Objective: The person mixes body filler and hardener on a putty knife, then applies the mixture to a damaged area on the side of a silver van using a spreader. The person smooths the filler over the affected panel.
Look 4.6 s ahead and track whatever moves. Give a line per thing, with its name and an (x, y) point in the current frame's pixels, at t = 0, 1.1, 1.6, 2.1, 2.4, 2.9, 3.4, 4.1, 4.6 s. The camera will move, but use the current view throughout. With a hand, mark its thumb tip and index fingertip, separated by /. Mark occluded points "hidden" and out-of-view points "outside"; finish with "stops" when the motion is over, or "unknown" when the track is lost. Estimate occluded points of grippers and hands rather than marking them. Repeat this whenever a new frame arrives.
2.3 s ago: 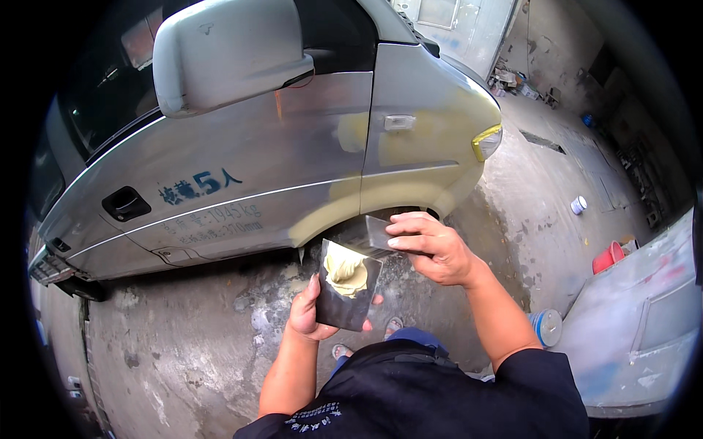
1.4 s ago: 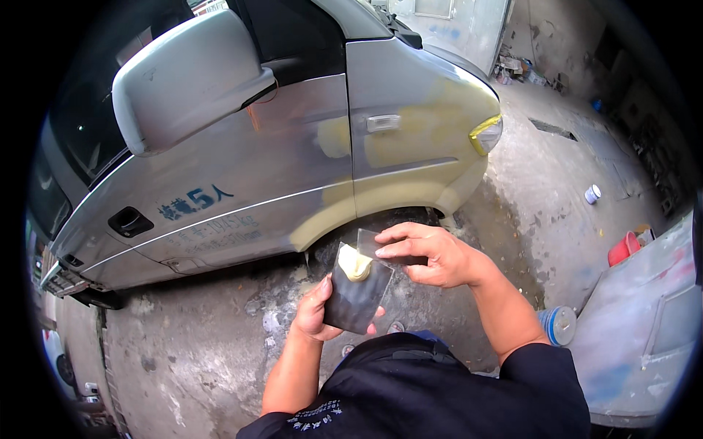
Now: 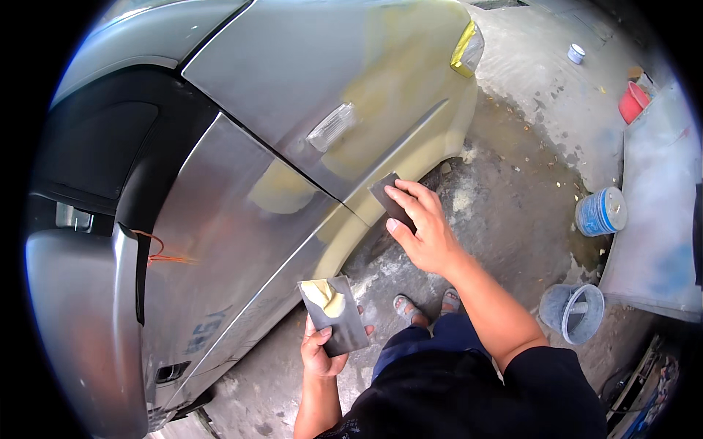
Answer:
wide metal putty plate with yellow filler: (334, 315) (302, 299) (264, 291) (250, 300) (251, 297) (250, 290) (250, 290) (241, 266) (248, 279)
small dark metal spreader: (393, 202) (377, 281) (328, 195) (299, 189) (292, 193) (299, 191) (292, 191) (338, 232) (307, 190)
left hand: (329, 332)/(327, 293) (325, 319)/(289, 289) (274, 316)/(251, 282) (254, 324)/(240, 286) (255, 323)/(237, 281) (253, 314)/(235, 275) (253, 314)/(236, 275) (246, 293)/(223, 248) (250, 304)/(232, 263)
right hand: (395, 221)/(393, 189) (394, 316)/(377, 296) (327, 220)/(336, 183) (288, 184)/(316, 153) (282, 191)/(311, 160) (287, 189)/(315, 159) (284, 191)/(309, 156) (335, 260)/(338, 222) (298, 196)/(318, 160)

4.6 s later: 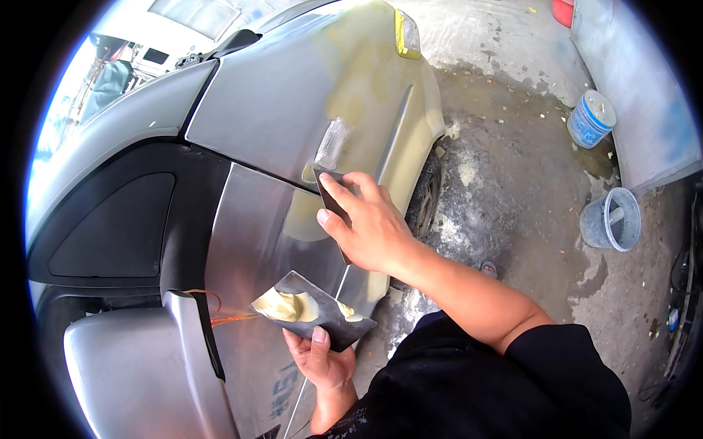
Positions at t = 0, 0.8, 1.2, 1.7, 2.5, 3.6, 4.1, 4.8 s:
wide metal putty plate with yellow filler: (312, 311) (319, 311) (320, 310) (320, 307) (319, 306) (320, 307) (315, 302) (354, 305)
small dark metal spreader: (334, 209) (341, 158) (356, 179) (331, 202) (326, 201) (328, 207) (337, 207) (365, 248)
left hand: (323, 332)/(291, 302) (330, 334)/(304, 304) (331, 332)/(303, 302) (332, 329)/(304, 298) (327, 325)/(300, 294) (329, 327)/(299, 295) (323, 323)/(295, 292) (352, 322)/(341, 276)
right hand: (328, 217)/(331, 179) (361, 184)/(321, 174) (370, 208)/(341, 185) (327, 207)/(331, 176) (321, 225)/(316, 192) (323, 208)/(325, 176) (342, 234)/(330, 200) (381, 251)/(347, 232)

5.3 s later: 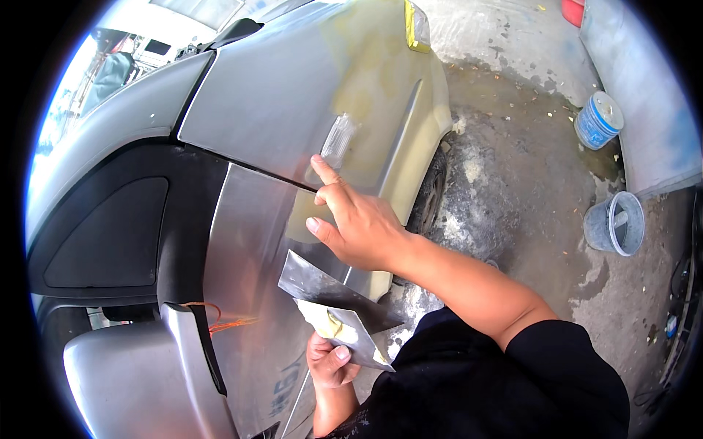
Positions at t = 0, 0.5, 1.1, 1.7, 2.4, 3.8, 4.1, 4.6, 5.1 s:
wide metal putty plate with yellow filler: (345, 335) (343, 336) (346, 335) (346, 327) (341, 314) (364, 287) (365, 277) (412, 277) (449, 311)
small dark metal spreader: (335, 292) (334, 296) (337, 293) (343, 281) (362, 210) (410, 286) (450, 266) (477, 284) (506, 295)
left hand: (342, 348)/(336, 317) (340, 349)/(333, 318) (341, 347)/(336, 316) (343, 339)/(337, 304) (341, 331)/(326, 293) (367, 302)/(349, 275) (375, 295)/(346, 269) (435, 310)/(391, 276) (439, 323)/(429, 296)
right hand: (315, 227)/(322, 167) (334, 244)/(341, 220) (339, 241)/(346, 220) (357, 257)/(360, 251) (360, 225)/(358, 183) (430, 312)/(405, 278) (467, 278)/(450, 248) (488, 283)/(475, 261) (527, 308)/(513, 308)

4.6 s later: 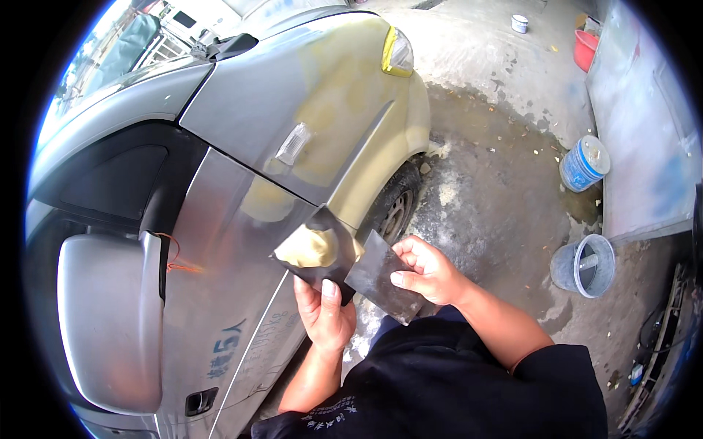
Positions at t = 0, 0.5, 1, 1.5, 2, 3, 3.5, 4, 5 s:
wide metal putty plate with yellow filler: (320, 252) (362, 298) (340, 320) (378, 276) (361, 269) (371, 310) (382, 321) stops
small dark metal spreader: (386, 277) (388, 279) (409, 279) (402, 253) (436, 213) (328, 159) (316, 162) (317, 164) (347, 178)
left hand: (334, 284)/(304, 248) (351, 307)/(347, 281) (333, 331)/(327, 303) (382, 293)/(361, 263) (364, 286)/(345, 264) (370, 321)/(363, 309) (381, 332)/(375, 322) stops
right hand: (395, 278)/(389, 257) (414, 300)/(388, 290) (412, 303)/(403, 281) (417, 284)/(403, 264) (442, 229)/(434, 212) (336, 181)/(319, 164) (323, 183)/(305, 167) (327, 185)/(306, 170) (354, 190)/(335, 185)

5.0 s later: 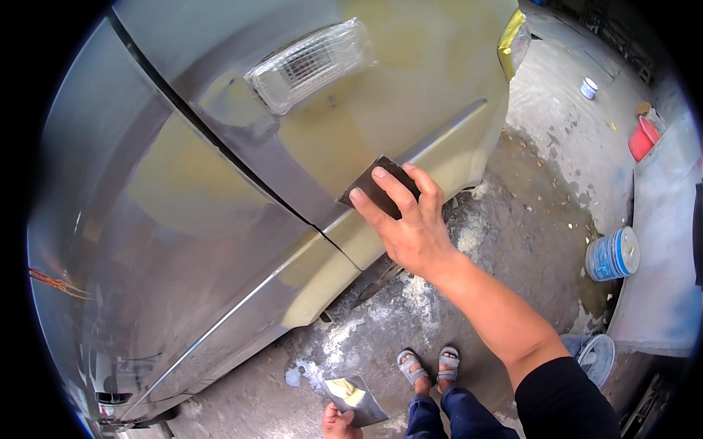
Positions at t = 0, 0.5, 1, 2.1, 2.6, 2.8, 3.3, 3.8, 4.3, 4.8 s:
wide metal putty plate with yellow filler: (355, 401) (329, 352) (298, 348) (310, 330) (299, 290) (296, 291) (279, 286) (318, 316) (323, 319) (326, 318)
small dark metal spreader: (381, 191) (402, 282) (366, 143) (388, 336) (382, 283) (410, 267) (415, 213) (381, 108) (385, 133) (397, 180)
left hand: (349, 414)/(344, 398) (330, 376)/(313, 348) (304, 372)/(281, 339) (309, 357)/(288, 322) (313, 329)/(283, 293) (312, 326)/(283, 288) (305, 337)/(275, 298) (334, 354)/(306, 316) stops
right hand: (384, 214)/(357, 197) (410, 329)/(387, 295) (368, 201)/(343, 143) (401, 343)/(373, 307) (406, 327)/(382, 300) (419, 314)/(402, 283) (418, 255)/(407, 215) (389, 169)/(362, 114) (396, 183)/(367, 141) (403, 204)/(379, 182)

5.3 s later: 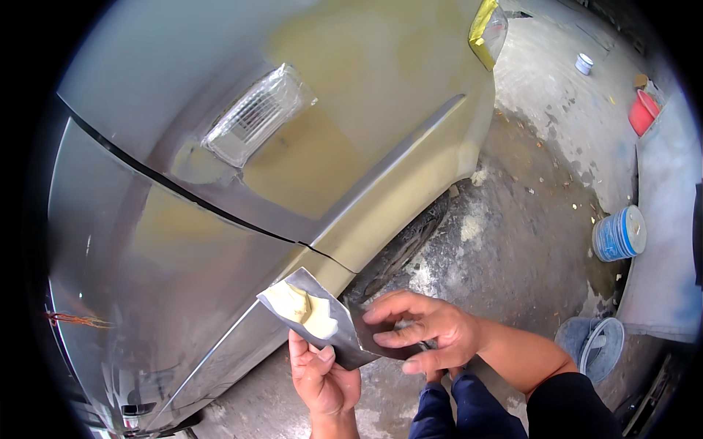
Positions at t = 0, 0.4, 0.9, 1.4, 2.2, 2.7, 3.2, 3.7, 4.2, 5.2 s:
wide metal putty plate with yellow filler: (315, 318) (314, 326) (311, 333) (307, 335) (285, 330) (289, 339) (293, 337) (365, 398) (210, 438) (515, 253)
small dark metal spreader: (384, 333) (340, 156) (350, 199) (404, 178) (377, 270) (301, 174) (365, 342) (445, 428) (431, 438) (620, 113)
left hand: (325, 352)/(298, 310) (322, 358)/(295, 316) (319, 363)/(294, 326) (315, 366)/(288, 328) (297, 366)/(266, 323) (299, 370)/(271, 330) (298, 374)/(272, 322) outside/(349, 354) outside/(198, 402) (516, 332)/(455, 209)
right hand: (402, 345)/(379, 321) (355, 203)/(322, 165) (360, 226)/(330, 205) (390, 206)/(397, 162) (383, 302)/(365, 268) (313, 222)/(279, 180) (395, 370)/(364, 340) (456, 422)/(424, 399) outside/(455, 408) (626, 210)/(621, 138)

